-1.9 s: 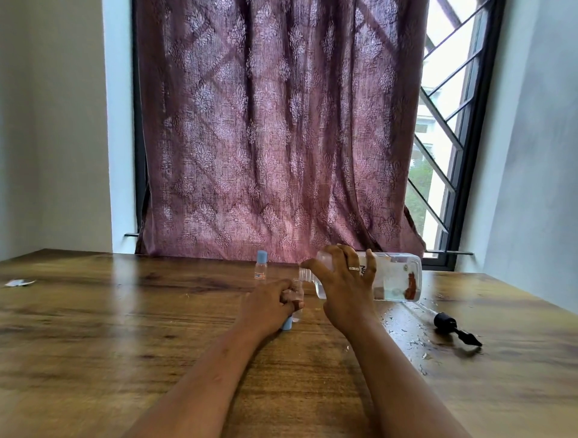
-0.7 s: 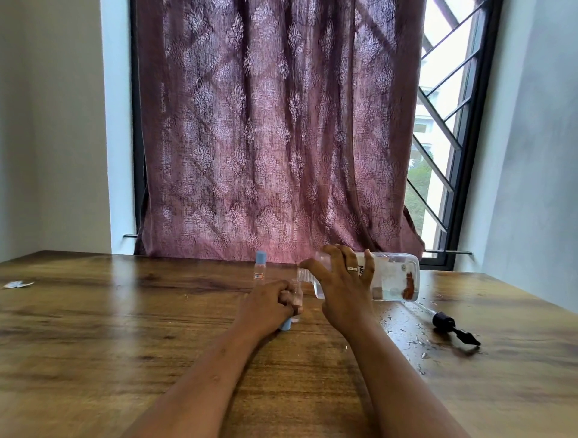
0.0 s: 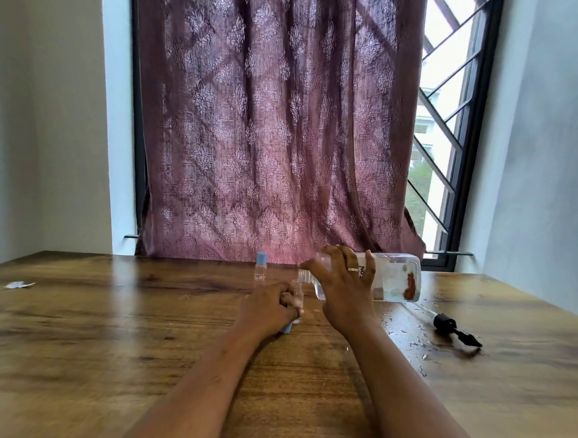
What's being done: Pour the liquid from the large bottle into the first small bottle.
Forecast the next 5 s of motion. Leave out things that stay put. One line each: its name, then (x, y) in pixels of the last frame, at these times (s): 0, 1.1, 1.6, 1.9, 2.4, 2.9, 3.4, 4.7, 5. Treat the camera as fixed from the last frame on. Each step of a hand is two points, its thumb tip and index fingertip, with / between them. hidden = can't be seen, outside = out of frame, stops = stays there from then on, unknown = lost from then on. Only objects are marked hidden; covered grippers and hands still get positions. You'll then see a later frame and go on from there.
left hand: (297, 310)/(296, 296) (307, 322)/(297, 295) (300, 318)/(295, 295) (300, 318)/(296, 296) (300, 314)/(297, 295) stops

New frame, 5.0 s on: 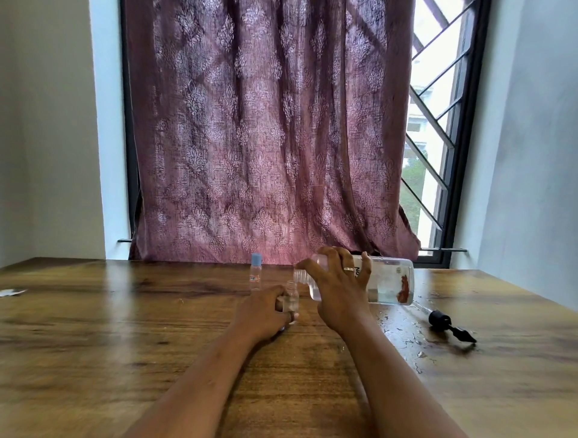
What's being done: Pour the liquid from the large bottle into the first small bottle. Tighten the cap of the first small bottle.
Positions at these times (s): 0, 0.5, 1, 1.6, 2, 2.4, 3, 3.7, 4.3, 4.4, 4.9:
large clear labeled solution bottle: (359, 279) (359, 277) (359, 275) (360, 274) (360, 274) (360, 274) (360, 275) (355, 274) (373, 278) stops
small light blue cap: hidden hidden hidden hidden hidden hidden hidden (280, 314) (289, 295) (291, 291) (300, 274)
left hand: (299, 313)/(293, 292) (299, 312)/(292, 289) (297, 312)/(292, 293) (298, 313)/(292, 290) (299, 313)/(292, 294) (298, 312)/(292, 295) (299, 313)/(292, 298) (293, 327)/(287, 296) (285, 274)/(267, 232) (288, 275)/(269, 232) (293, 314)/(291, 293)
right hand: (329, 297)/(298, 263) (332, 299)/(299, 263) (334, 296)/(298, 262) (334, 296)/(298, 262) (335, 297)/(298, 263) (333, 296)/(298, 263) (333, 295)/(298, 263) (328, 254)/(367, 213) (279, 288)/(262, 263) (286, 281)/(273, 270) (289, 283)/(295, 267)

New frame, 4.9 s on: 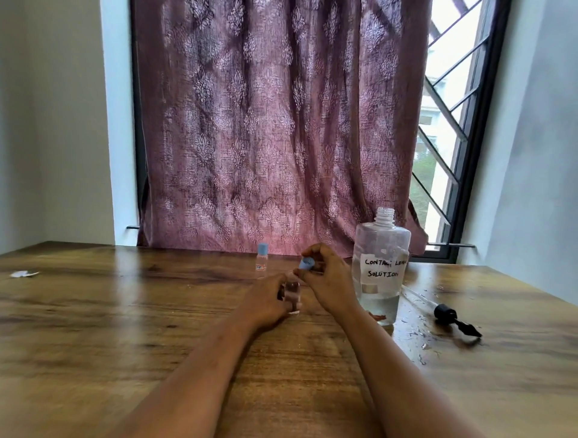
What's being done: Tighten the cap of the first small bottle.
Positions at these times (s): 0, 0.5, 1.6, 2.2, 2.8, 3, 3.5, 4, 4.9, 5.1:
small clear bottle: (293, 294) (293, 295) (299, 297) (295, 295) (303, 293) (303, 289) (293, 274) (295, 268) hidden hidden
small light blue cap: (306, 264) (293, 279) (299, 279) (296, 279) (298, 268) (299, 265) (301, 257) (300, 252) hidden hidden
small clear bottle with label: (261, 264) (261, 264) (261, 264) (261, 264) (261, 264) (261, 264) (261, 264) (261, 264) (266, 270) (284, 287)
small light blue cap: (263, 249) (263, 249) (263, 249) (263, 249) (263, 249) (263, 249) (263, 249) (263, 249) (266, 251) (286, 261)
left hand: (298, 302)/(297, 282) (299, 304)/(299, 284) (302, 306)/(304, 284) (297, 306)/(297, 283) (311, 304)/(292, 290) (313, 298)/(295, 285) (294, 289)/(282, 262) (253, 276)/(244, 261) (267, 272)/(254, 261) (288, 279)/(283, 271)
right hand: (295, 272)/(301, 257) (292, 278)/(279, 256) (294, 257)/(283, 254) (299, 285)/(282, 281) (301, 267)/(308, 275) (300, 256)/(309, 271) (291, 271)/(297, 254) (289, 267)/(302, 255) (256, 251)/(264, 254) (278, 260)/(284, 266)

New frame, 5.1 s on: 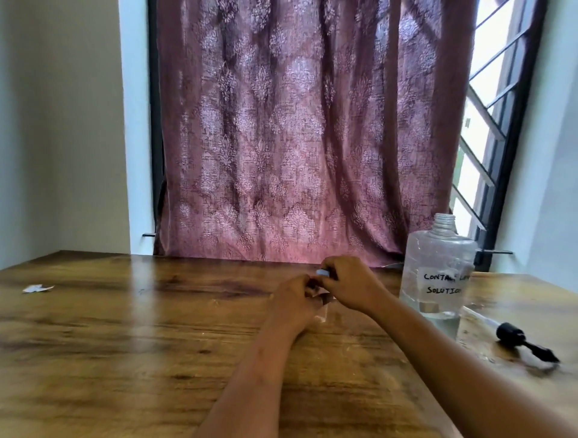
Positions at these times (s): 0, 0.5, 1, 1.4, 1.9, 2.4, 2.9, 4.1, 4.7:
small clear bottle with label: (322, 303) (335, 311) (340, 294) (367, 299) (337, 297) (338, 309) (339, 320) (343, 315) (344, 318)
small light blue cap: (323, 274) (338, 281) (337, 281) (370, 290) (348, 282) (339, 286) (343, 285) stops
left hand: (328, 295)/(321, 285) (341, 306)/(343, 291) (342, 298)/(347, 283) (387, 300)/(359, 260) (367, 315)/(338, 274) (355, 316)/(334, 277) (358, 314)/(343, 293) (360, 332)/(344, 311) (352, 329)/(344, 309)
right hand: (316, 273)/(322, 280) (334, 281)/(335, 286) (340, 274)/(332, 267) (371, 228)/(370, 248) (327, 269)/(340, 284) (329, 285)/(330, 291) (332, 286)/(338, 292) (323, 296)/(336, 285) (325, 301)/(338, 289)

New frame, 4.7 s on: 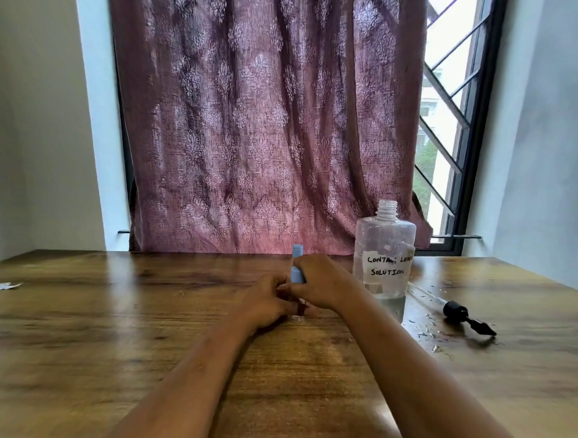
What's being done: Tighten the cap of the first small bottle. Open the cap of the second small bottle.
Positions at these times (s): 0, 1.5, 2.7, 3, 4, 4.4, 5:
large clear labeled solution bottle: (384, 264) (384, 264) (384, 264) (384, 264) (395, 273) (391, 274) (365, 263)
small light blue cap: (297, 275) hidden (270, 293) (263, 296) hidden hidden hidden
left hand: (306, 312)/(301, 294) (302, 274)/(298, 264) (280, 300)/(272, 291) (273, 301)/(265, 291) (297, 304)/(295, 288) (302, 302)/(298, 285) (306, 300)/(298, 286)
right hand: (279, 287)/(293, 275) (279, 254)/(296, 278) (283, 313)/(287, 296) (286, 290)/(293, 274) (357, 203)/(356, 196) (379, 196)/(415, 169) (313, 242)/(332, 213)

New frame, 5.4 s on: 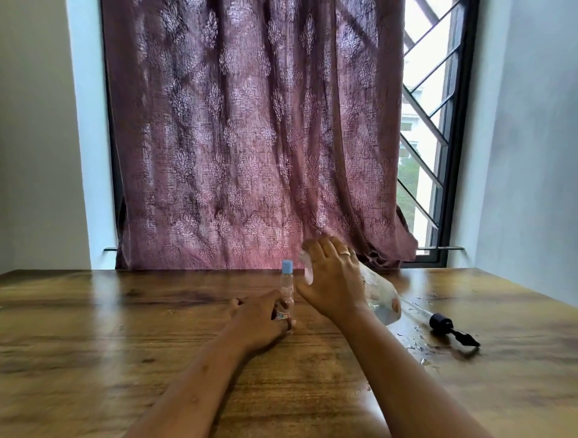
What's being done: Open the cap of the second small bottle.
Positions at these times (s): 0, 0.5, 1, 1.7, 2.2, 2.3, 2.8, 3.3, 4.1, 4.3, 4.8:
left hand: (297, 317)/(289, 303) (292, 315)/(284, 297) (287, 314)/(273, 277) stops
right hand: (298, 271)/(307, 249) (300, 288)/(297, 268) (302, 299)/(294, 275) (299, 306)/(289, 279) (298, 307)/(286, 280) (298, 307)/(287, 279) (304, 309)/(289, 278) (302, 309)/(289, 279) (297, 297)/(283, 268) stops

